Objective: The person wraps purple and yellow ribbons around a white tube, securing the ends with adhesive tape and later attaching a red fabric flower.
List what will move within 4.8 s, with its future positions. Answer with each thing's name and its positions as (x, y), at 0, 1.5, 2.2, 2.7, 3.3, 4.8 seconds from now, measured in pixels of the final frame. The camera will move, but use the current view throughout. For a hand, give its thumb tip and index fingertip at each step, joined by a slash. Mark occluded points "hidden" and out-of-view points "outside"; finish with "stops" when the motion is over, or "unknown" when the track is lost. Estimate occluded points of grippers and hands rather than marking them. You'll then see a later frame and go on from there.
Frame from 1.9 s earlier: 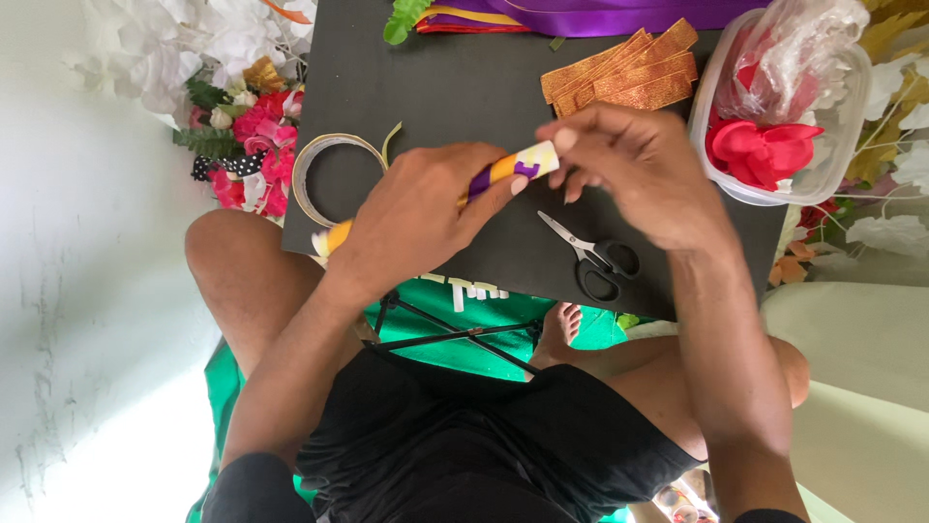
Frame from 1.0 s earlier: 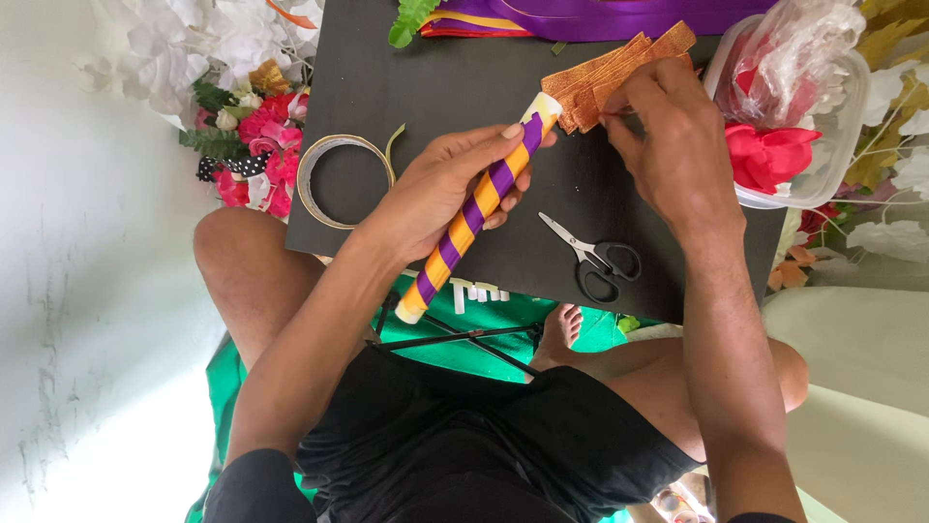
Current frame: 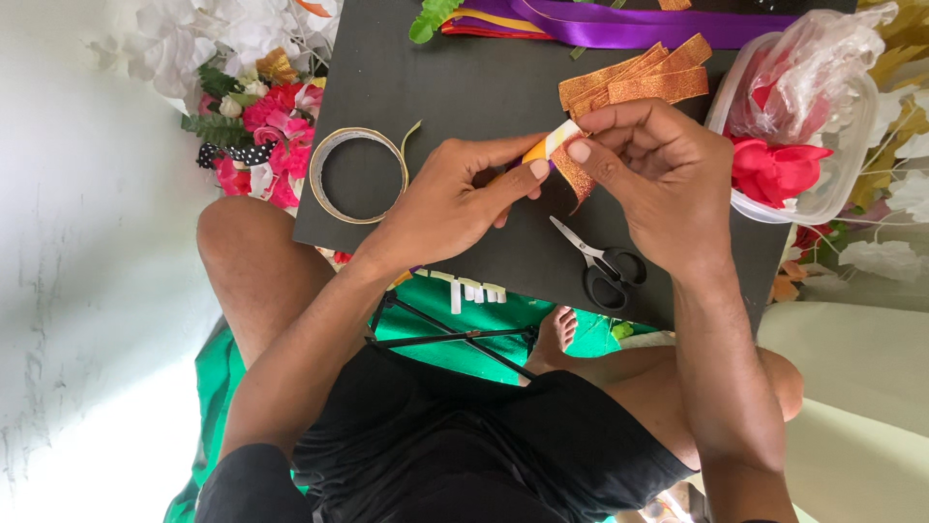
purple and yellow ribbon-wrapped tube: (476, 202) (467, 197) (430, 177) (435, 191) (422, 207) (436, 222)
copper glitter ribbon strip: (573, 171) (572, 188) (526, 158) (531, 178) (532, 205) (544, 238)
small piece of tape: hidden hidden (493, 288) (497, 288) (558, 289) (550, 209)
left hand: (543, 163)/(573, 143) (563, 174)/(578, 152) (519, 140)/(467, 169) (536, 160)/(476, 186) (533, 196)/(500, 219) (559, 226)/(508, 246)
right hand: (572, 145)/(584, 126) (573, 157)/(587, 149) (546, 283)/(533, 288) (501, 295)/(500, 295) (575, 289)/(583, 293) (553, 222)/(555, 196)

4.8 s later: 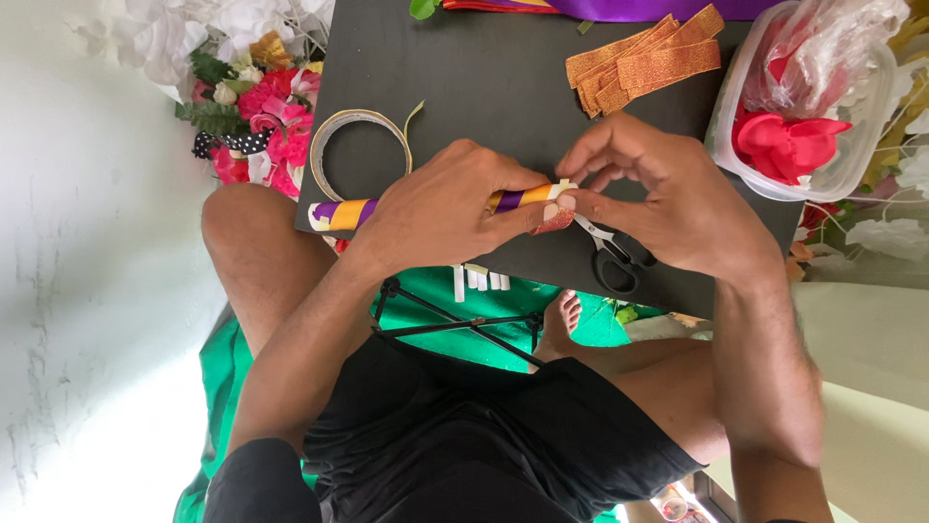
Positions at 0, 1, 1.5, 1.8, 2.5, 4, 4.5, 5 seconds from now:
purple and yellow ribbon-wrapped tube: (443, 205) (465, 187) (485, 195) (502, 202) (509, 203) (512, 199) (511, 205) (514, 211)
copper glitter ribbon strip: (556, 218) (573, 164) (592, 155) (588, 144) (585, 135) (588, 130) (585, 130) (580, 126)
small piece of tape: (560, 189) (560, 133) (567, 119) hidden hidden hidden hidden hidden
left hand: (570, 206)/(517, 228) (562, 142)/(557, 180) (565, 129)/(576, 155) (563, 99)/(570, 184) (566, 100)/(565, 182) (564, 94)/(534, 183) (560, 94)/(537, 183) (549, 93)/(540, 186)
right hand: (563, 202)/(565, 175) (587, 175)/(583, 111) (578, 146)/(587, 157) (583, 148)/(589, 160) (585, 136)/(590, 153) (575, 139)/(584, 148) (576, 131)/(583, 145) (571, 135)/(565, 113)

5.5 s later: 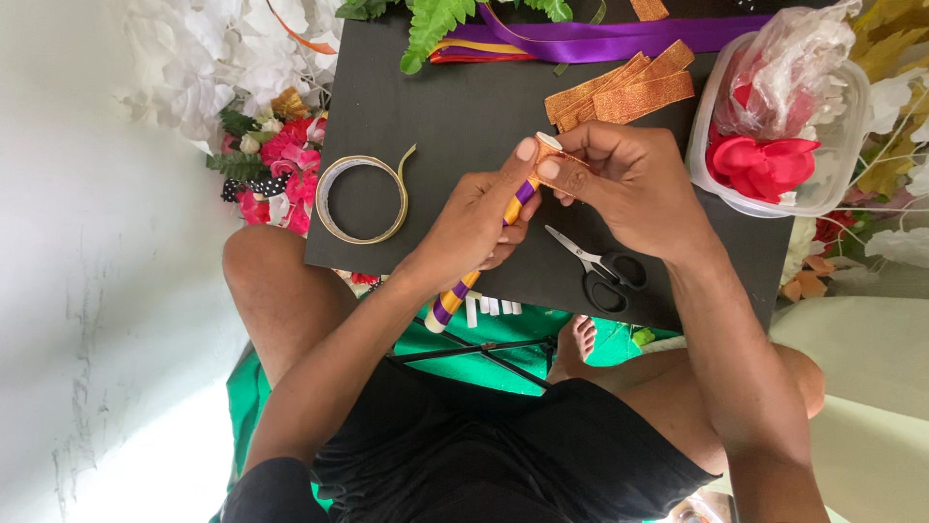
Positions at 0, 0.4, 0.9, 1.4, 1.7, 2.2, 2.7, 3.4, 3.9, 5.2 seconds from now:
left hand: (529, 143)/(534, 219) (515, 130)/(523, 209) (513, 134)/(521, 215) (525, 140)/(557, 225) (530, 147)/(532, 225) (518, 135)/(524, 216) (517, 139)/(524, 226) (526, 139)/(533, 215) (516, 135)/(526, 211) (537, 156)/(554, 209)
right hand: (542, 166)/(544, 164) (550, 165)/(561, 174) (544, 162)/(558, 177) (545, 164)/(543, 163) (547, 166)/(550, 165) (552, 162)/(563, 177) (549, 170)/(543, 165) (547, 164)/(556, 176) (550, 162)/(562, 178) (551, 161)/(556, 164)

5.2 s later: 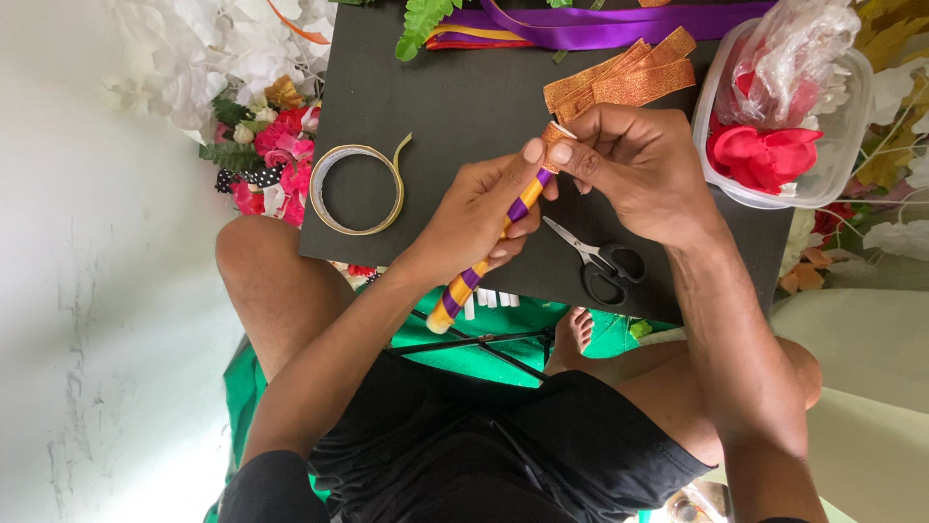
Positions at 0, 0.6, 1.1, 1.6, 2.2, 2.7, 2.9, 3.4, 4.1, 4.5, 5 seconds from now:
purple and yellow ribbon-wrapped tube: (499, 227) (494, 232) (409, 177) (437, 195) (459, 213) (490, 226) (506, 237) (511, 240) (520, 240) (513, 244) (509, 245)
copper glitter ribbon strip: (556, 145) (556, 144) hidden hidden (502, 127) (538, 136) (555, 149) (562, 155) stops
small piece of tape: hidden hidden hidden (471, 287) (469, 287) (581, 167) (578, 159) (564, 171) hidden hidden (567, 164)
left hand: (534, 144)/(551, 198) (547, 150)/(558, 191) (415, 76)/(462, 110) (462, 110)/(505, 117) (487, 126)/(511, 156) (530, 143)/(544, 179) (552, 155)/(557, 189) (559, 161)/(568, 191) (561, 166)/(583, 181) (556, 165)/(577, 195) (555, 148)/(554, 211)
right hand: (549, 150)/(554, 153) (549, 148)/(565, 162) (449, 296)/(469, 322) (479, 300)/(474, 300) (478, 295)/(476, 294) (594, 178)/(591, 188) (588, 165)/(585, 173) (575, 166)/(575, 179) (571, 163)/(572, 177) (570, 165)/(577, 161) (580, 161)/(563, 175)

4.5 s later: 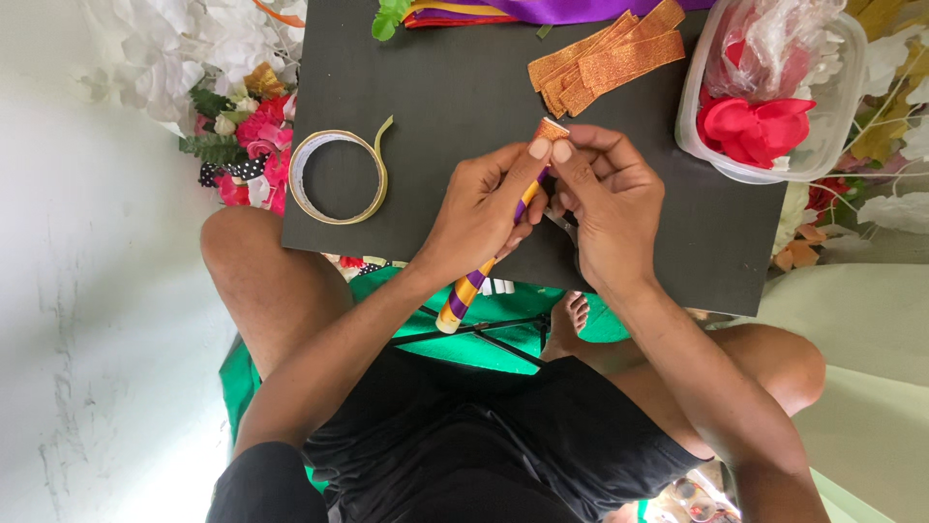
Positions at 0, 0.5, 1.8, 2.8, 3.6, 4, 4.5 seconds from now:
purple and yellow ribbon-wrapped tube: (501, 227) (495, 228) (446, 102) (471, 224) (465, 222) (457, 216) (456, 215)
copper glitter ribbon strip: (549, 135) (551, 136) (339, 25) (385, 298) (389, 303) (375, 292) (375, 291)
copper glitter ribbon strip: hidden (630, 59) (630, 59) (616, 58) (631, 41) (539, 184) (540, 189)
small piece of tape: hidden (552, 140) (340, 22) (382, 296) (386, 303) hidden hidden
left hand: (542, 143)/(565, 174) (538, 123)/(540, 190) (295, 56)/(400, 34) (525, 164)/(540, 220) (519, 150)/(524, 201) (522, 154)/(490, 208) (522, 158)/(499, 208)
right hand: (557, 143)/(564, 139) (567, 139)/(550, 154) (538, 195)/(531, 141) (614, 71)/(606, 51) (614, 25)/(617, 29) (532, 165)/(547, 162) (535, 157)/(559, 146)

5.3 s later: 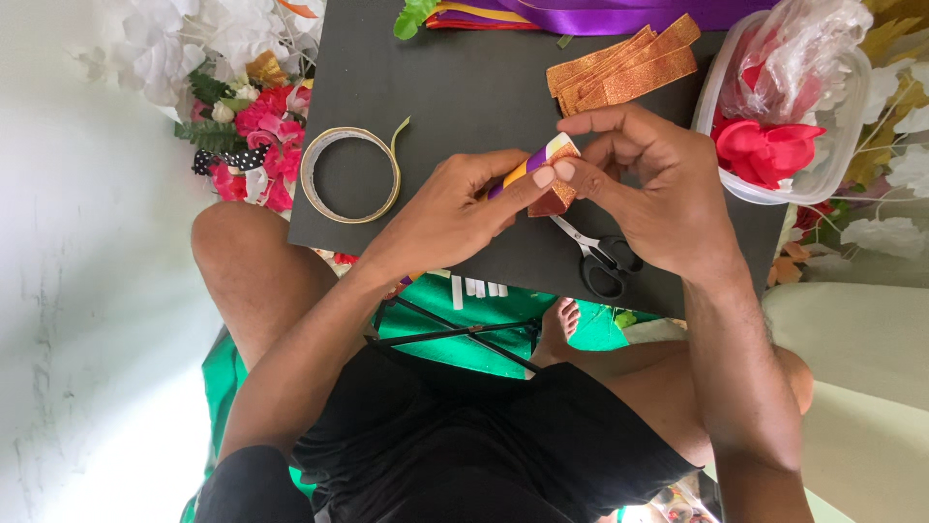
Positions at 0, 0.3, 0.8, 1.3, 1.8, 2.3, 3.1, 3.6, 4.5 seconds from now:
purple and yellow ribbon-wrapped tube: (480, 216) (476, 214) (442, 204) (413, 193) (413, 196) (415, 210) (422, 224) (425, 225) (428, 220)
copper glitter ribbon strip: (395, 288) (371, 279) (333, 266) (295, 253) (297, 249) (297, 246) (310, 245) stops
copper glitter ribbon strip: (555, 192) (549, 194) (544, 174) (506, 163) (506, 177) (518, 197) (528, 221) (530, 222) (526, 215)
small piece of tape: hidden hidden hidden (443, 272) (441, 271) (542, 247) (533, 203) (534, 198) (534, 194)
left hand: (556, 167)/(521, 218) (550, 164)/(526, 218) (534, 163)/(474, 203) (499, 157)/(449, 190) (501, 165)/(475, 197) (517, 188)/(459, 217) (532, 213)/(488, 240) (532, 213)/(481, 239) (526, 203)/(474, 227)
right hand: (559, 167)/(564, 129) (559, 170)/(562, 131) (553, 173)/(554, 129) (466, 303)/(461, 299) (452, 277)/(449, 283) (553, 241)/(564, 247) (537, 211)/(542, 206) (541, 212)/(541, 202) (539, 207)/(524, 188)

